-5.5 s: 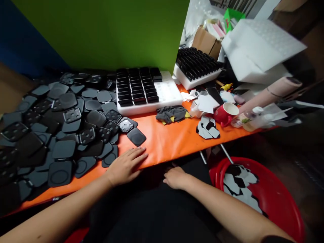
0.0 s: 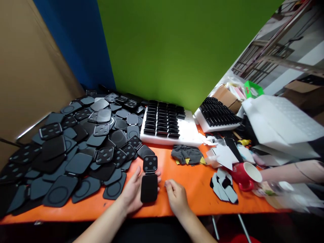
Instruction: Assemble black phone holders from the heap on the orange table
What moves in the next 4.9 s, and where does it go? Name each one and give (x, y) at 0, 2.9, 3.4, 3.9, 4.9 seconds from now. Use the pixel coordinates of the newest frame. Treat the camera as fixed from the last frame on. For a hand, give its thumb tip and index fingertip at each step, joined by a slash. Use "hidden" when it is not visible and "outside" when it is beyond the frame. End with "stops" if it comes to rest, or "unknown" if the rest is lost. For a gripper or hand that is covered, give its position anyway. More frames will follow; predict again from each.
black hinged phone holder: (149, 181) (160, 180) (159, 181) (158, 182) (156, 183)
left hand: (144, 168)/(157, 170) (153, 200)/(157, 178) unknown
right hand: (168, 182)/(168, 192) (159, 188)/(161, 188) (159, 183)/(158, 186) (157, 191)/(157, 188) (166, 189)/(160, 187)

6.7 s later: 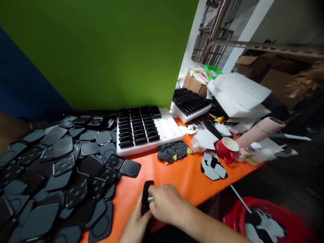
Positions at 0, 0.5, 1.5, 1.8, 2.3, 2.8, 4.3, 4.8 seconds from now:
black hinged phone holder: (146, 198) (142, 214) (144, 192) (145, 194) (147, 200) (146, 209) (136, 212) (142, 209)
small metal tool: (151, 199) (149, 191) (146, 202) (147, 203) hidden hidden (153, 201) (156, 213)
left hand: (153, 209)/(151, 189) (148, 208)/(149, 194) (148, 205)/(143, 184) (148, 209)/(142, 186) (152, 208)/(151, 195) (146, 218)/(150, 196) (140, 192)/(144, 194) (142, 213)/(148, 200)
right hand: (155, 201)/(152, 197) (152, 192)/(148, 194) (144, 207)/(148, 206) (145, 208)/(149, 208) (145, 203)/(146, 210) (152, 198)/(154, 212) (152, 187)/(146, 204) (149, 199)/(148, 208)

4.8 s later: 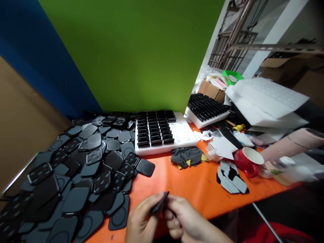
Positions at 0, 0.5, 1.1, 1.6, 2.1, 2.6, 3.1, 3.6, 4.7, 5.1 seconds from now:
black hinged phone holder: (159, 204) (164, 210) (145, 205) (151, 186) (152, 184) stops
black hinged phone holder: (140, 165) (140, 165) (140, 166) (165, 176) (140, 200) (158, 196) (158, 197) (158, 193) (157, 196) (160, 187)
small metal tool: (171, 211) hidden hidden hidden (170, 192) (167, 191) (164, 190) (162, 188) (161, 194) (161, 196)
left hand: (158, 208)/(164, 197) (165, 215)/(169, 205) (146, 188)/(145, 181) (157, 176)/(155, 168) (144, 193)/(142, 186) (163, 207)/(155, 187) (161, 215)/(157, 188) (162, 207)/(156, 185) (162, 208)/(157, 183) (164, 207)/(160, 185)
right hand: (165, 197)/(164, 205) (171, 196)/(176, 214) (145, 173)/(150, 166) (170, 178)/(171, 183) (172, 187)/(169, 196) (163, 189)/(162, 195) (155, 196)/(161, 197) (155, 195)/(160, 193) (163, 195)/(161, 200) (158, 200)/(163, 205)

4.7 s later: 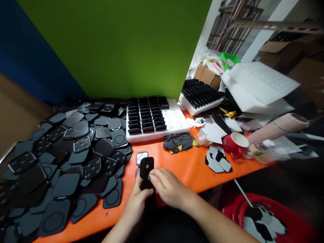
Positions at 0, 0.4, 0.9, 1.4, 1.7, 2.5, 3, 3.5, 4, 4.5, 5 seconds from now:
black hinged phone holder: (147, 179) (150, 171) (148, 182) (152, 177) (144, 186) (146, 184) (151, 187) (157, 185) (155, 183) (166, 191) (167, 182)
small metal tool: (150, 177) (151, 178) (150, 171) (153, 183) (149, 175) (151, 183) (157, 183) (163, 182) (170, 182) (175, 182) (180, 181)
left hand: (152, 188)/(148, 167) (154, 187)/(150, 169) (150, 181)/(148, 169) (151, 189)/(153, 178) (144, 177)/(144, 168) (148, 184)/(149, 177) (151, 193)/(155, 177) (153, 195)/(160, 179) (156, 175)/(154, 168) (162, 201)/(170, 191) (165, 182)/(169, 175)
right hand: (152, 177)/(150, 182) (147, 182)/(152, 186) (153, 170)/(150, 176) (147, 183)/(151, 190) (151, 173)/(149, 184) (153, 180)/(152, 194) (159, 176)/(158, 188) (165, 174)/(165, 188) (170, 171)/(163, 182) (170, 177)/(169, 187) (179, 171)/(179, 182)

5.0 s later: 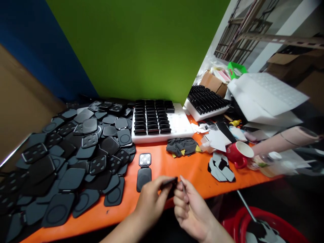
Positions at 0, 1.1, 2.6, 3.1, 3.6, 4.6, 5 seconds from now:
black hinged phone holder: (170, 186) (160, 169) stops
small metal tool: (183, 186) (181, 175) (184, 177) (182, 179) (158, 191) (115, 190) (97, 189)
heap of black phone holders: (75, 159) (75, 159) (75, 159) (75, 159) (72, 154) (67, 144) (67, 149)
left hand: (168, 185)/(172, 179) (169, 184)/(169, 166) (109, 164)/(108, 151) unknown
right hand: (182, 176)/(182, 186) (184, 171)/(181, 176) (185, 179)/(183, 177) (182, 181)/(181, 180) (152, 191)/(154, 192) (86, 179)/(80, 170) (93, 189)/(102, 186)

